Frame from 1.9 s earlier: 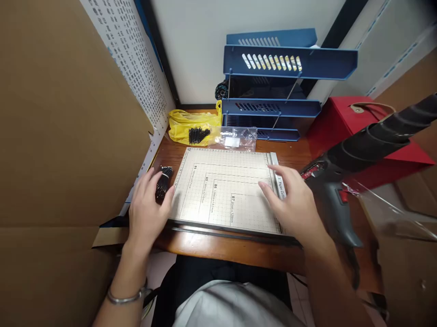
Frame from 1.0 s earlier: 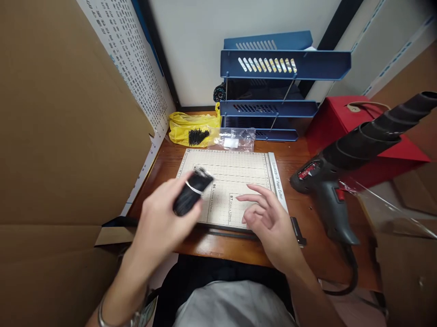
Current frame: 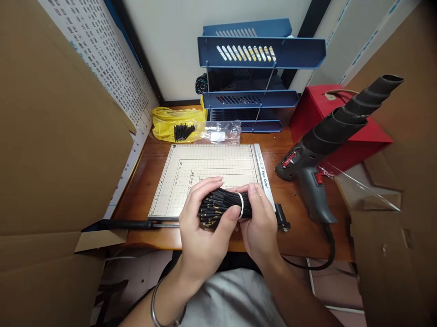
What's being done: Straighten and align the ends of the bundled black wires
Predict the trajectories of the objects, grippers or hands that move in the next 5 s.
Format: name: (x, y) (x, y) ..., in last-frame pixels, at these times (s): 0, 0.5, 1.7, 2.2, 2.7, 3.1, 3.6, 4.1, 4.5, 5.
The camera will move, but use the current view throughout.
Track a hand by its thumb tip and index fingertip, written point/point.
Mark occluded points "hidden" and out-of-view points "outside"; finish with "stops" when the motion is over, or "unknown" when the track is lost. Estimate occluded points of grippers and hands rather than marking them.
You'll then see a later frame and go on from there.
bundle of black wires with a white band: (226, 206) (225, 202) (217, 196) (225, 200) (224, 194) (211, 185) (206, 189) (243, 184) (251, 187) (248, 190)
left hand: (236, 206)/(223, 186) (218, 198)/(220, 174) (213, 186)/(210, 178) (246, 217)/(225, 171) (215, 203)/(198, 161) (229, 182)/(231, 177) (226, 188)/(225, 198) (244, 207)/(231, 155) (248, 202)/(242, 172) (245, 204)/(240, 184)
right hand: (251, 182)/(238, 195) (246, 184)/(234, 197) (247, 182)/(230, 177) (251, 176)/(235, 191) (252, 174)/(238, 187) (240, 180)/(221, 180) (227, 190)/(228, 178) (222, 182)/(221, 171) (250, 169)/(245, 169) (249, 173)/(243, 172)

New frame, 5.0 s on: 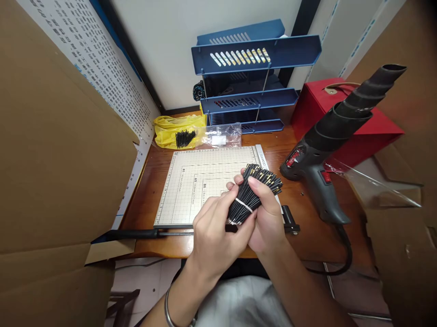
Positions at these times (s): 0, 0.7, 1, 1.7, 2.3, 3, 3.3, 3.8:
bundle of black wires with a white band: (251, 194) (155, 169) (154, 171) (154, 174) (157, 177) stops
left hand: (249, 208)/(241, 189) (166, 176)/(162, 176) unknown
right hand: (249, 177)/(244, 175) (253, 191)/(248, 176) (270, 199)/(265, 187) (276, 201)/(272, 192) (277, 203)/(269, 198) (291, 197)/(282, 194) (297, 200)/(289, 196) (301, 204)/(291, 201)

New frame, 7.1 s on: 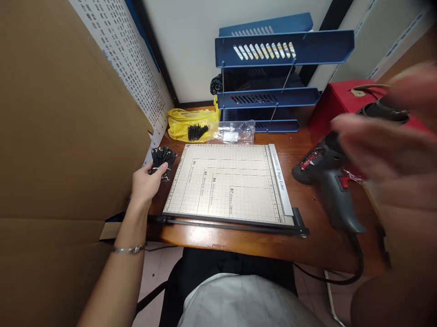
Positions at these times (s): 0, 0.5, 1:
bundle of black wires with a white band: (162, 163) (239, 200) (248, 197)
left hand: (168, 164)/(165, 165) (246, 211)/(248, 197) (251, 211)/(251, 194)

